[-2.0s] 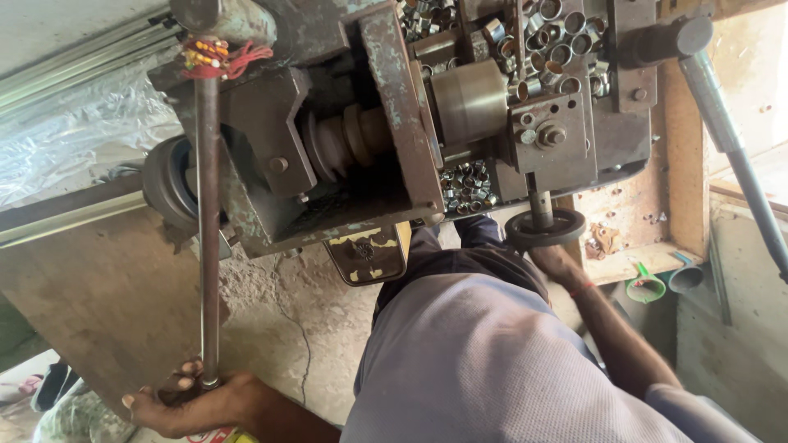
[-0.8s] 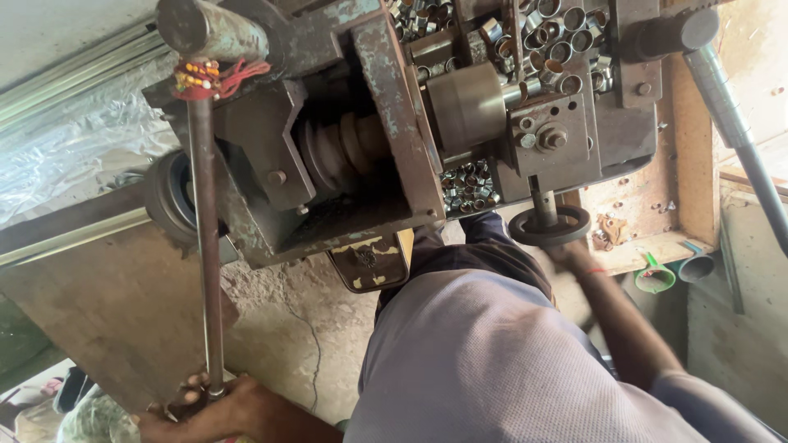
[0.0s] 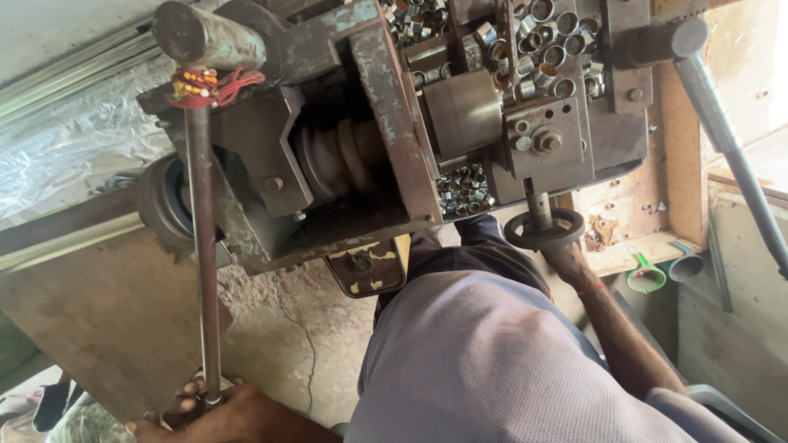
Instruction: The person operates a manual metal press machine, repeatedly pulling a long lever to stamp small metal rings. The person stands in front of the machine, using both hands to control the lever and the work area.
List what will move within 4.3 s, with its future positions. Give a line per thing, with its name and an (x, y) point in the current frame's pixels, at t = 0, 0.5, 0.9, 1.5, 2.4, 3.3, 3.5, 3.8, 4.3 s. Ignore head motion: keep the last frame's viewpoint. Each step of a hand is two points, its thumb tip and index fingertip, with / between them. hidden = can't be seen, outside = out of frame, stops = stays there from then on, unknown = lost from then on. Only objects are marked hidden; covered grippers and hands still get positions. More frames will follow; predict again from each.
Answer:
long steel lever: (204, 250) (199, 247) (202, 248) (220, 253) (205, 250) (203, 258) (203, 249) stops
left hand: (180, 397)/(146, 416) (181, 399)/(141, 414) (191, 391)/(154, 420) (208, 389)/(170, 419) (149, 419)/(148, 413) (138, 425)/(161, 410) (131, 425)/(151, 412) (188, 417)/(148, 433) (125, 423)/(142, 404)
right hand: (528, 232)/(527, 226) (516, 247)/(506, 247) (520, 244)/(509, 240) (518, 238)/(518, 220) (598, 217)/(562, 221) (526, 239)/(521, 233) (506, 237)/(503, 230) (514, 254)/(509, 253) (528, 257)/(521, 256)

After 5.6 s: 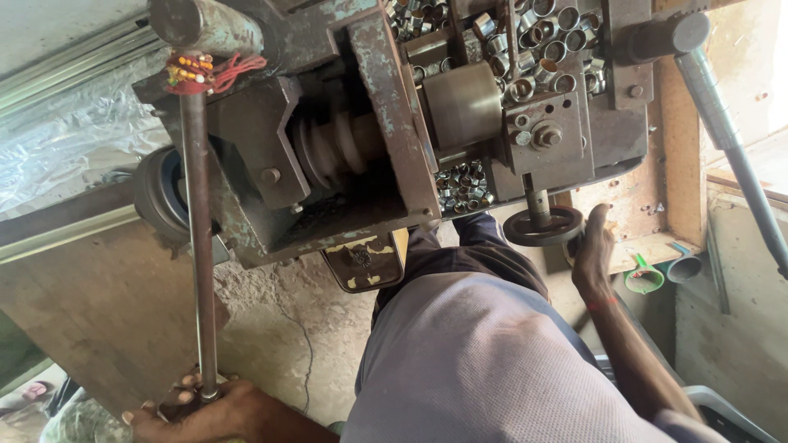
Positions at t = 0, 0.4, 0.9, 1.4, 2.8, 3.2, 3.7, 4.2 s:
left hand: (175, 386)/(147, 391) (171, 397)/(130, 416) (181, 388)/(139, 419) (168, 391)/(146, 388) (184, 399)/(140, 414) (185, 397)/(143, 420) (168, 387)/(133, 404) (131, 418)/(152, 402)
right hand: (598, 209)/(555, 221) (548, 227)/(543, 232) (539, 233)/(529, 225) (531, 231)/(528, 230) (520, 227)/(522, 225) (520, 239)/(513, 241) (549, 243)/(545, 233) (595, 212)/(554, 215)

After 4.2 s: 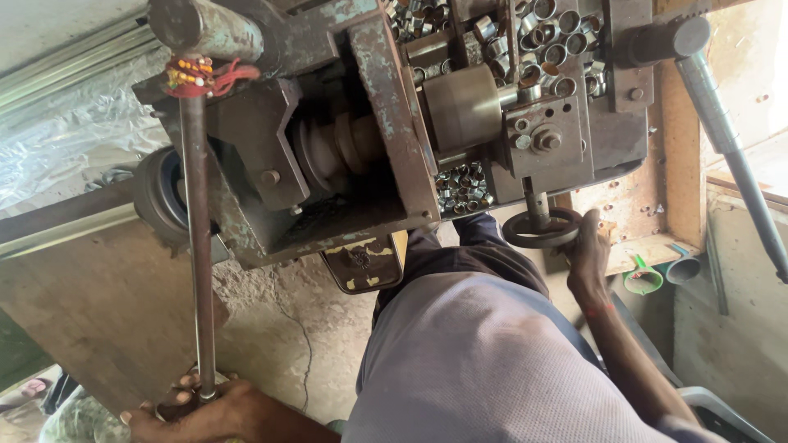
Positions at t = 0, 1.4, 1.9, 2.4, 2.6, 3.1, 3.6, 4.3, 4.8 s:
left hand: (128, 416)/(149, 400) (185, 390)/(144, 421) (134, 416)/(147, 390) (144, 409)/(142, 395) (127, 417)/(146, 397) (132, 419)/(146, 394) (127, 417)/(140, 399) (165, 397)/(141, 400) (180, 400)/(138, 409)
right hand: (595, 213)/(554, 217) (513, 245)/(515, 247) (539, 250)/(529, 246) (586, 220)/(554, 224) (611, 205)/(561, 217) (609, 199)/(557, 211) (549, 226)/(545, 223) (518, 253)/(509, 247) (555, 236)/(539, 245)

